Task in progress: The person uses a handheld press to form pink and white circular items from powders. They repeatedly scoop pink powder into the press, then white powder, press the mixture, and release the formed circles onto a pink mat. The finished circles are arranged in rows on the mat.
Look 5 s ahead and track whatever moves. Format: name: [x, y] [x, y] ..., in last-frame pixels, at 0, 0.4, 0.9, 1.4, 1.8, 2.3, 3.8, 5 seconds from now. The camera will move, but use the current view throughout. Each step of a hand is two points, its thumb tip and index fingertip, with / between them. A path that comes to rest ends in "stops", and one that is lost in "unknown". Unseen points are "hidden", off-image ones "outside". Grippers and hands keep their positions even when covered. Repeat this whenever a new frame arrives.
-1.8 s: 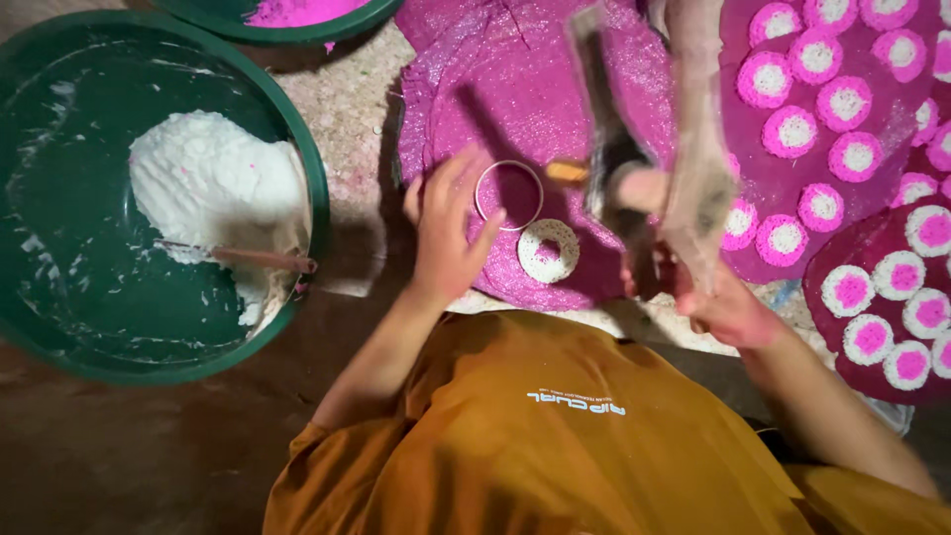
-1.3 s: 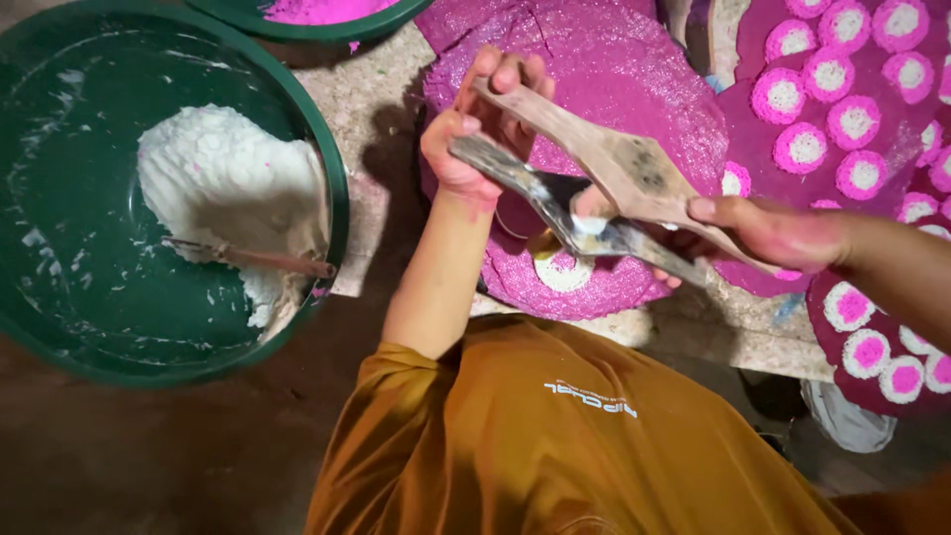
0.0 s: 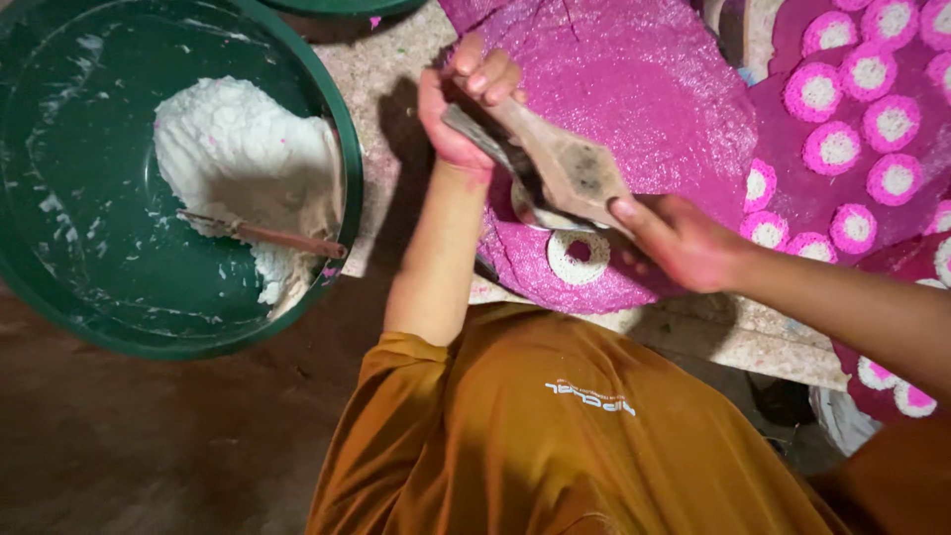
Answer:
metal press body with brass nozzle: [544, 205] [678, 192] [782, 203] [747, 198] [666, 182] [532, 159] [699, 141] [755, 181]
wooden press plunger: [576, 171] [756, 194] [861, 233] [823, 225] [734, 193] [569, 122] [762, 132] [811, 186]
thin white guide ring: [535, 201] [542, 196] [545, 108] [526, 161] [526, 161] [526, 161] [524, 165] [525, 141]
round pink mat: [609, 134] [609, 134] [609, 134] [621, 154] [604, 129] [604, 129] [604, 129] [602, 152]
left hand: [430, 70]/[462, 76] [540, 220]/[537, 114] [530, 125]/[497, 27] [513, 193]/[520, 169] [537, 184]/[528, 128] [378, 17]/[427, 43] [526, 210]/[530, 113] [488, 194]/[480, 156]
right hand: [619, 199]/[632, 253] [791, 243]/[710, 263] [889, 284]/[784, 269] [849, 278]/[759, 270] [763, 246]/[679, 230] [609, 148]/[627, 201] [802, 179]/[721, 192] [827, 240]/[731, 231]

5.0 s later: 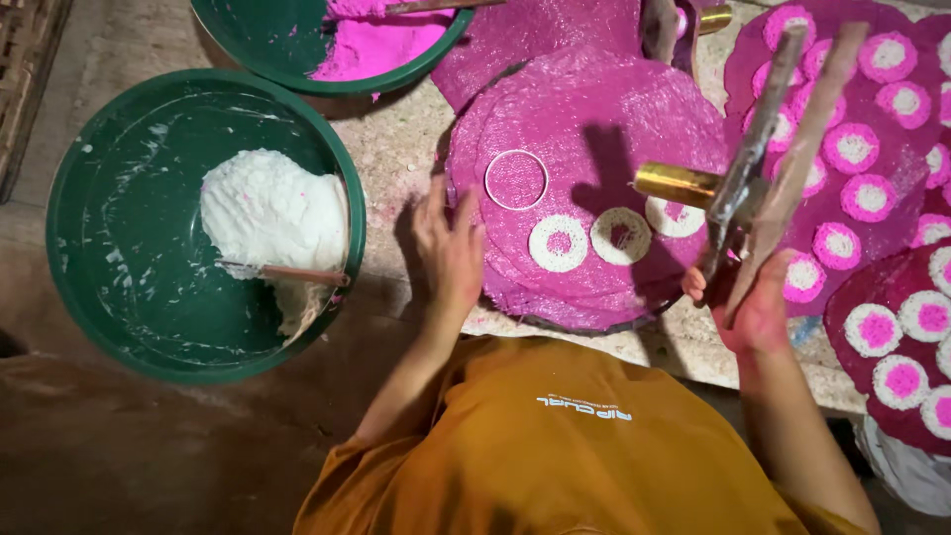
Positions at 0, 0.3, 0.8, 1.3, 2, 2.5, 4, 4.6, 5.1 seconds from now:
metal press body with brass nozzle: [728, 201] [701, 200] [546, 296] [596, 447] [198, 315] outside [55, 242] [149, 272] [136, 274]
wooden press plunger: [780, 201] [753, 201] [575, 349] [689, 481] [164, 151] outside outside [141, 176] [111, 184]
thin white guide ring: [516, 180] [517, 177] [487, 157] stops
round pink mat: [587, 186] [566, 153] stops
wooden spatula coated in white dough: [294, 273] [294, 273] [294, 273] [294, 273] [225, 234] [186, 212] [181, 196] [251, 211] [249, 217]
left hand: [487, 228]/[477, 195] [513, 208]/[515, 203] [569, 325]/[573, 304] [573, 446]/[590, 425] [150, 338]/[164, 279] outside [88, 218]/[6, 185] [182, 269]/[140, 222] [170, 269]/[99, 217]
right hand: [801, 249]/[715, 249] [773, 254]/[693, 242] [640, 386]/[665, 313] [741, 517]/[734, 471] [162, 156]/[35, 100] [178, 207]/[188, 200] [158, 221]/[107, 194] [156, 264]/[150, 257] [128, 260]/[114, 252]

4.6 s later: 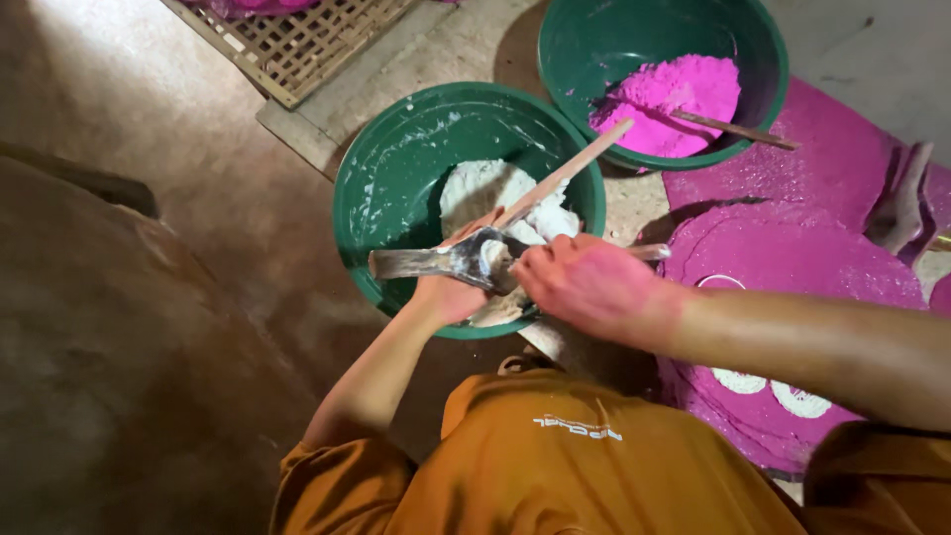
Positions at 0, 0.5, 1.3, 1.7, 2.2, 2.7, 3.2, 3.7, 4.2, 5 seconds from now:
metal press body with brass nozzle: [483, 260] [470, 254] [599, 338] [868, 523] [937, 461] outside [851, 361] [848, 334] [855, 356] [824, 348]
wooden press plunger: [538, 193] [509, 184] [849, 296] outside outside outside outside [946, 343] outside [877, 337]
thin white guide ring: [722, 291] [722, 291] [722, 291] [722, 291] [722, 291] [790, 353] [789, 338] stops
wooden spatula coated in white dough: [572, 257] [566, 261] [564, 279] [563, 287] stops
left hand: [506, 272]/[508, 222] [492, 264]/[483, 200] [630, 385]/[660, 331] outside/[854, 506] [939, 478]/[919, 445] [808, 368]/[825, 337] [843, 247]/[902, 222] [782, 204]/[839, 187] [822, 237]/[856, 214] [766, 218]/[796, 222]
right hand: [550, 281]/[543, 271] [541, 269]/[531, 255] [880, 317]/[876, 216] outside outside outside outside/[899, 442] outside/[898, 432] outside/[931, 459] [924, 374]/[868, 428]

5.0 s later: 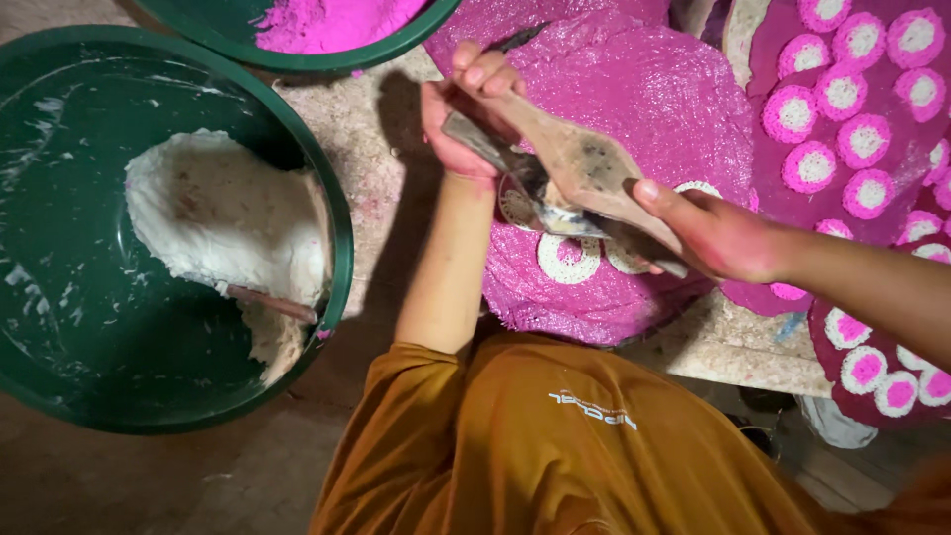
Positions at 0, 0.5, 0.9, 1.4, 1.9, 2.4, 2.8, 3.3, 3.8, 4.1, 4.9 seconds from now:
metal press body with brass nozzle: [553, 205] [524, 159] [560, 184] [728, 240] [785, 259] [781, 274] [769, 269] [727, 251] [571, 226] [529, 210] [527, 206]
wooden press plunger: [591, 166] [581, 148] [630, 176] [808, 268] [851, 308] [842, 324] [826, 322] [786, 292] [619, 188] [560, 179] [555, 180]
thin white guide ring: [525, 201] [525, 201] [525, 201] [525, 201] [572, 241] [578, 243] [573, 236] [527, 196] [523, 211] stops
round pink mat: [617, 163] [617, 163] [617, 163] [590, 192] [608, 180] stops
left hand: [424, 84]/[458, 70] [427, 28]/[450, 31] [486, 75]/[514, 60] [467, 196]/[451, 153] [562, 230]/[583, 189] [574, 270]/[581, 177] [566, 269]/[563, 171] [539, 209]/[508, 129] [446, 80]/[489, 100] [392, 88]/[429, 108] [408, 82]/[440, 104]
right hand: [641, 186]/[631, 248] [624, 179]/[617, 219] [692, 204]/[658, 244] [817, 331]/[733, 291] [844, 367]/[755, 293] [829, 381]/[762, 328] [818, 381]/[757, 311] [797, 362]/[712, 291] [658, 212]/[639, 256] [598, 198]/[613, 245] [591, 198]/[593, 214]

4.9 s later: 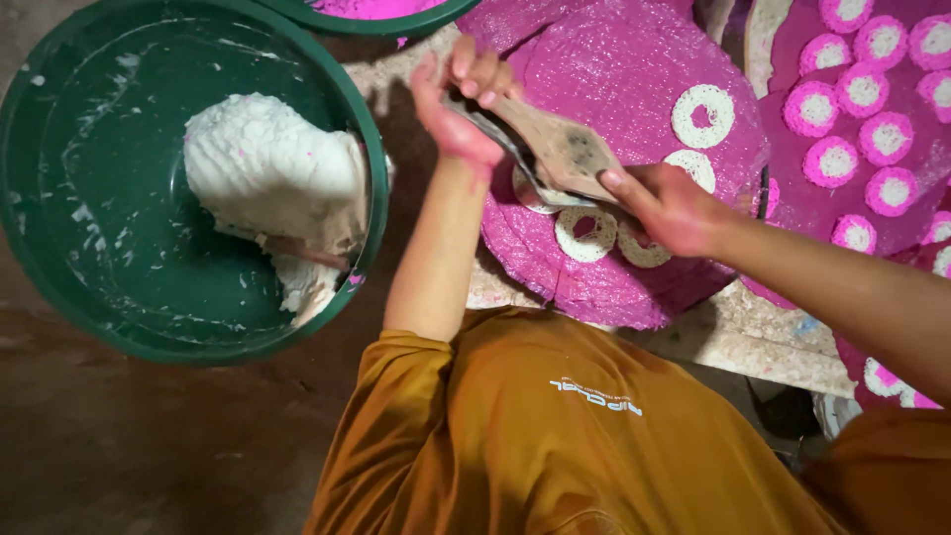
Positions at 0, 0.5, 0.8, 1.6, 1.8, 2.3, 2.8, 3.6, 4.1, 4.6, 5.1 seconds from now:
metal press body with brass nozzle: [544, 181] [717, 159] [793, 211] [695, 188] [666, 169] [650, 171] [626, 148] [800, 182] [779, 242] outside [317, 444]
wooden press plunger: [572, 155] [779, 155] [860, 212] [747, 179] [708, 139] [675, 139] [651, 121] [840, 186] [833, 244] outside outside
thin white guide ring: [541, 183] [547, 184] [577, 169] [628, 164] [628, 164] [628, 164] [628, 164] [592, 150] [518, 78] stops
left hand: [429, 56]/[459, 79] [540, 220]/[546, 123] [570, 211]/[581, 106] [688, 77]/[718, 58] [633, 22]/[636, 51] [588, 39]/[590, 72] [573, 16]/[573, 45] [622, 199]/[641, 102] [662, 221]/[704, 112] [786, 526]/[763, 505] [336, 437]/[343, 397]
right hand: [608, 172]/[610, 193] [817, 209]/[730, 219] [874, 277]/[781, 253] [775, 225]/[722, 266] [754, 165]/[726, 217] [716, 156]/[716, 199] [696, 145]/[685, 166] [865, 240]/[779, 248] [815, 317]/[779, 309] outside/[862, 513] outside/[597, 480]

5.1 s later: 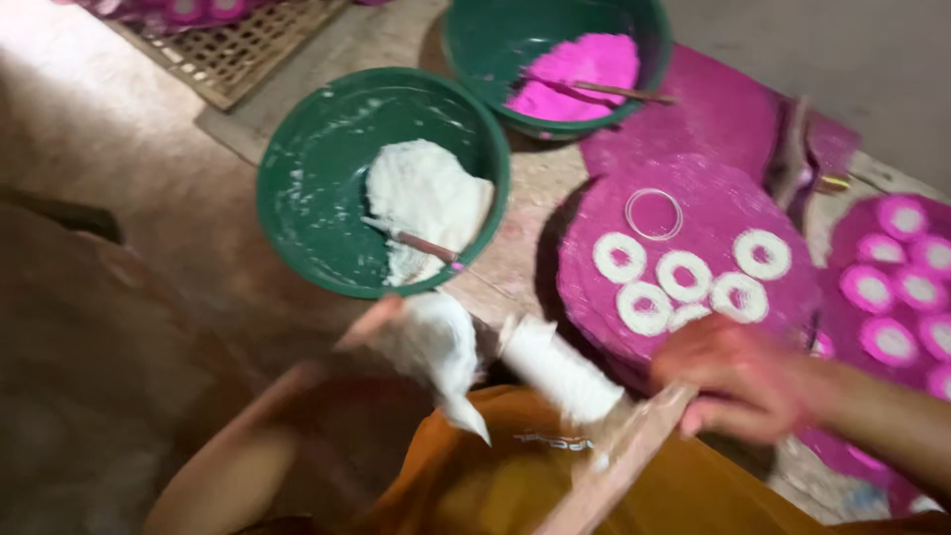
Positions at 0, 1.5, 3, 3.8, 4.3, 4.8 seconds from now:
metal press body with brass nozzle: [428, 339] [262, 184] [334, 157] [336, 105] [336, 99] [332, 96]
wooden press plunger: [624, 438] [253, 102] [364, 87] [349, 21] [341, 14] [325, 1]
wooden spatula coated in white dough: [421, 245] [395, 170] [438, 154] [434, 164] [427, 149] [430, 155]
left hand: [445, 340]/[463, 317] [296, 168]/[249, 128] [363, 178]/[347, 115] [367, 97]/[343, 59] [364, 81]/[331, 39] [353, 77]/[276, 10]
right hand: [680, 431]/[679, 411] [394, 167]/[393, 165] [456, 131]/[424, 114] [422, 159]/[406, 124] [412, 146]/[401, 111] [418, 152]/[406, 117]

